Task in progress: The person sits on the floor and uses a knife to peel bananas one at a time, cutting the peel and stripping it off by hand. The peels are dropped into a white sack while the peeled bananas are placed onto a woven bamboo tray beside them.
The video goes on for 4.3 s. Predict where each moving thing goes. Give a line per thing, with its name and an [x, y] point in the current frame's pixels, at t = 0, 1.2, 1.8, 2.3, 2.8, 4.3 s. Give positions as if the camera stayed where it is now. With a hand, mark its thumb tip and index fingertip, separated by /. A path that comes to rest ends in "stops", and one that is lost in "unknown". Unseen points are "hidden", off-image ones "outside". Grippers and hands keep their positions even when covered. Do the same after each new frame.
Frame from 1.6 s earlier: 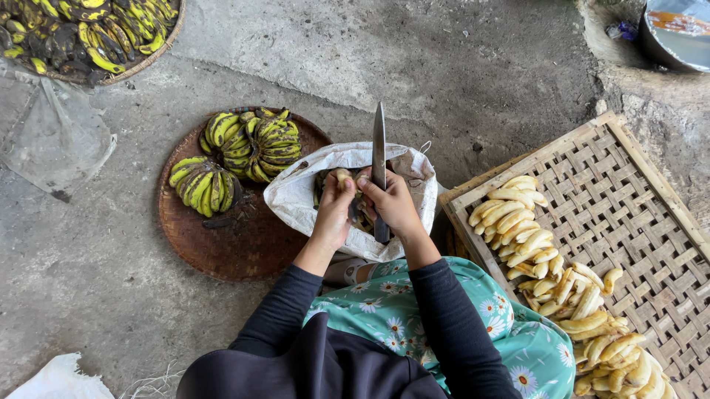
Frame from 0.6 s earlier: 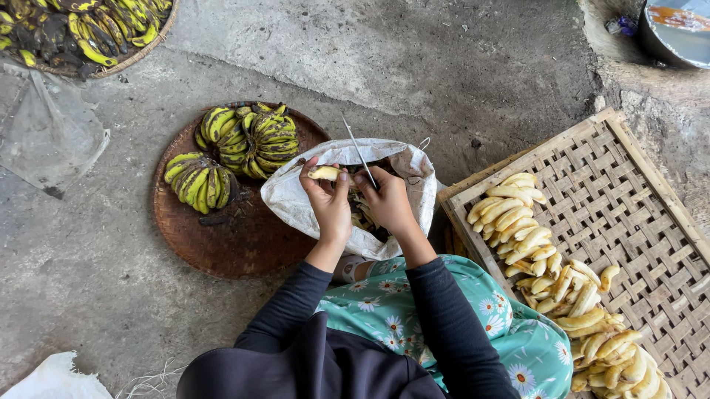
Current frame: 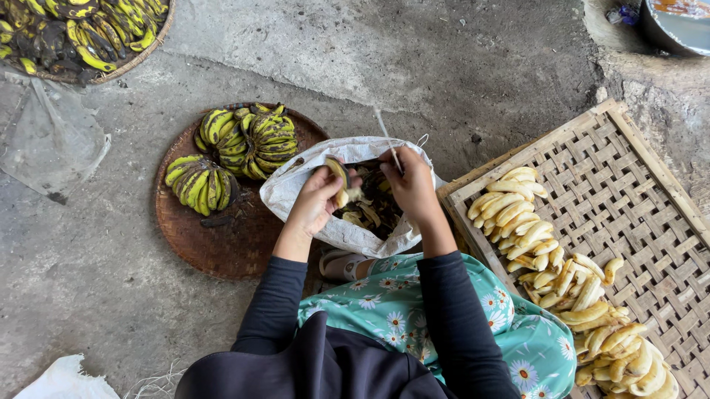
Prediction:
kitchen knife with dark handle: [396, 158] [402, 178] [327, 197] [326, 195] [337, 181] outside
small banana: [338, 181] [311, 171] [308, 166] [313, 170] [337, 181] outside
left hand: [340, 178]/[346, 163] [300, 152]/[297, 138] [273, 141]/[287, 139] [281, 143]/[296, 141] [316, 151]/[328, 149] [237, 164]/[229, 156]
right hand: [379, 166]/[384, 155] [382, 172]/[392, 158] [337, 204]/[326, 174] [337, 204]/[327, 174] [346, 192]/[339, 163] [689, 398]/[679, 397]

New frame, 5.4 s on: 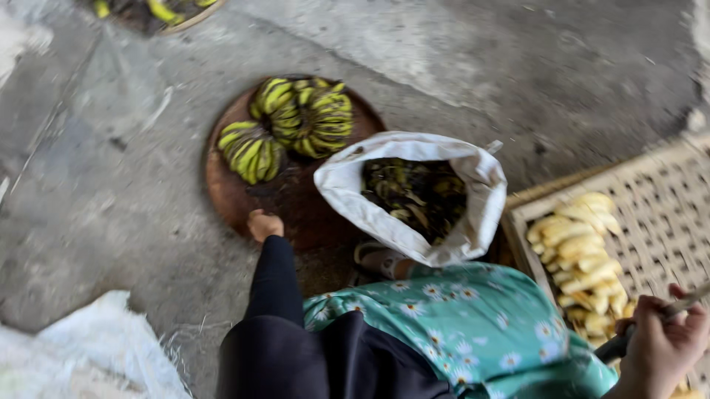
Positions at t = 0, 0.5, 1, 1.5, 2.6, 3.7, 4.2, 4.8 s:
kitchen knife with dark handle: [660, 317] [613, 269] [515, 194] [412, 182] [436, 184] [403, 194] [419, 184] [440, 175]
small dark-skinned banana: [263, 190] [266, 182] [269, 174] [387, 162] [418, 184] [390, 176] [415, 194] [415, 192]
left hand: [265, 207]/[259, 205] [263, 183]/[261, 172] [276, 169]/[273, 169] [386, 174]/[384, 151] [412, 186]/[416, 173] [379, 160]/[389, 159] [400, 182]/[410, 170] [415, 190]/[416, 177]
right hand: [646, 309]/[668, 304] [592, 261]/[610, 248] [503, 198]/[516, 167] [411, 187]/[419, 154] [449, 169]/[427, 192] [398, 205]/[407, 165] [423, 187]/[426, 176] [422, 177]/[424, 172]

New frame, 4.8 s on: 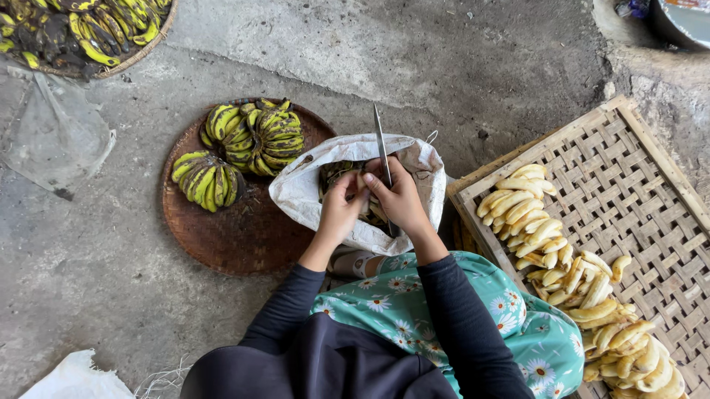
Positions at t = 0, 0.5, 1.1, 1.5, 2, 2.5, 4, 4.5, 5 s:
kitchen knife with dark handle: [386, 170] [385, 174] [412, 163] [401, 165] [399, 167] [363, 178] [372, 168] [461, 179] outside
small dark-skinned banana: [361, 186] [366, 181] [340, 173] [358, 168] [364, 168] [342, 160] [361, 166] [452, 165] outside
left hand: [368, 187]/[367, 176] [367, 191]/[365, 170] [318, 169]/[326, 155] [354, 173]/[355, 156] [360, 166]/[355, 158] [317, 139]/[333, 129] [349, 142]/[368, 127] [407, 152]/[452, 126] [359, 160]/[364, 152]
right hand: [369, 174]/[371, 169] [374, 173]/[375, 171] [399, 158]/[395, 166] [389, 163]/[383, 159] [377, 172]/[378, 159] [367, 187]/[364, 157] [374, 179]/[373, 146] [450, 178]/[443, 178] [646, 392]/[638, 393]

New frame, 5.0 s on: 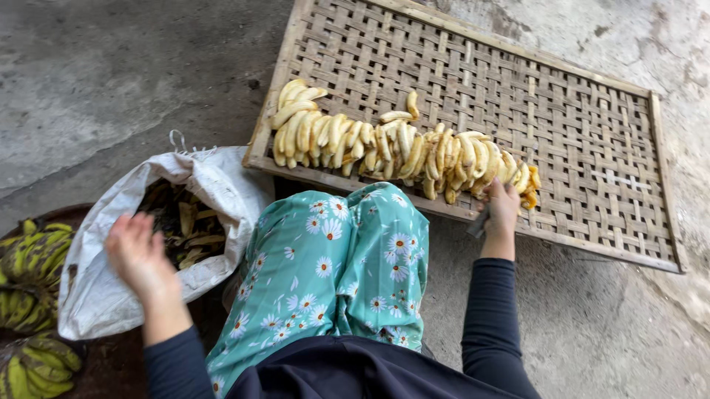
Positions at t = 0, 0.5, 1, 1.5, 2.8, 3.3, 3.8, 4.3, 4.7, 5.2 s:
kitchen knife with dark handle: [488, 211] [414, 171] [292, 107] [250, 156] [271, 179] [296, 172] [304, 174] [233, 178] [141, 228] [160, 213]
small dark-skinned banana: hidden hidden hidden hidden [61, 232] [57, 229] [51, 229] [29, 246] [102, 234] [153, 227]
bunch of green-yellow bananas: [42, 264] [42, 264] [42, 264] [42, 264] [96, 343] [91, 354] stops
left hand: [116, 226]/[125, 210] [15, 334]/[3, 336] [9, 357]/[5, 355] [27, 314]/[13, 319] [155, 331]/[140, 325] [80, 222]/[79, 216] [76, 221]/[73, 214] [9, 232]/[4, 224] [107, 237]/[81, 227] [159, 235]/[141, 216]
right hand: [494, 173]/[493, 177] [522, 162]/[544, 160] [287, 116]/[281, 89] [244, 165]/[238, 148] [260, 183]/[258, 171] [288, 178]/[285, 162] [297, 184]/[293, 166] [236, 183]/[223, 161] [148, 234]/[118, 199] [164, 217]/[162, 205]

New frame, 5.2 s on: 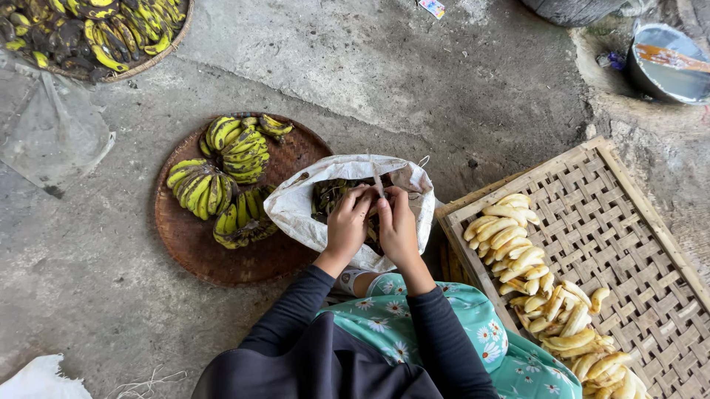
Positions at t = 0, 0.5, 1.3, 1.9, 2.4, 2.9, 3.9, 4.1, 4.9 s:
kitchen knife with dark handle: [382, 195] [388, 216] [348, 199] [369, 182] [382, 185] [357, 184] [353, 194] [355, 194] [349, 204]
small dark-skinned banana: [367, 197] [314, 166] [323, 193] [340, 206] [335, 196] [342, 182] [338, 206] [339, 212] [333, 188]
left hand: [365, 204]/[374, 187] [316, 170]/[307, 155] [335, 185]/[328, 182] [336, 217]/[351, 199] [333, 191]/[349, 183] [332, 181]/[351, 176] [345, 197]/[360, 210] [338, 199]/[354, 203] [312, 160]/[329, 156]
right hand: [383, 200]/[386, 191] [393, 199]/[381, 206] [344, 210]/[354, 178] [369, 181]/[367, 179] [380, 167]/[389, 171] [352, 188]/[358, 178] [345, 203]/[350, 194] [350, 200]/[357, 197] [356, 210]/[355, 184]

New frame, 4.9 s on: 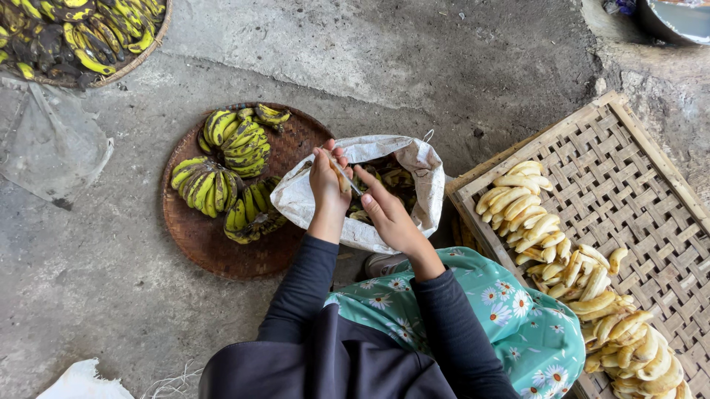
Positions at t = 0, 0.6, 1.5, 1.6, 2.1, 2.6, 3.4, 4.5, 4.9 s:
kitchen knife with dark handle: [357, 190] [350, 196] [357, 183] [360, 182] [370, 180] [415, 167] outside hidden hidden
small dark-skinned banana: [338, 174] [335, 167] [354, 175] [358, 176] [354, 174] [405, 154] outside hidden hidden
left hand: [314, 148]/[331, 142] [314, 141]/[330, 137] [337, 148]/[346, 145] [347, 150]/[351, 146] [340, 152]/[359, 138] [384, 145]/[414, 129] [505, 218]/[515, 194] [274, 127]/[271, 106] [266, 135]/[258, 83]
right hand: [365, 195]/[360, 169] [356, 206]/[347, 174] [364, 194]/[359, 163] [365, 192]/[362, 161] [369, 189]/[371, 156] [408, 171]/[412, 164] outside [557, 251]/[557, 261] [519, 235]/[522, 244]

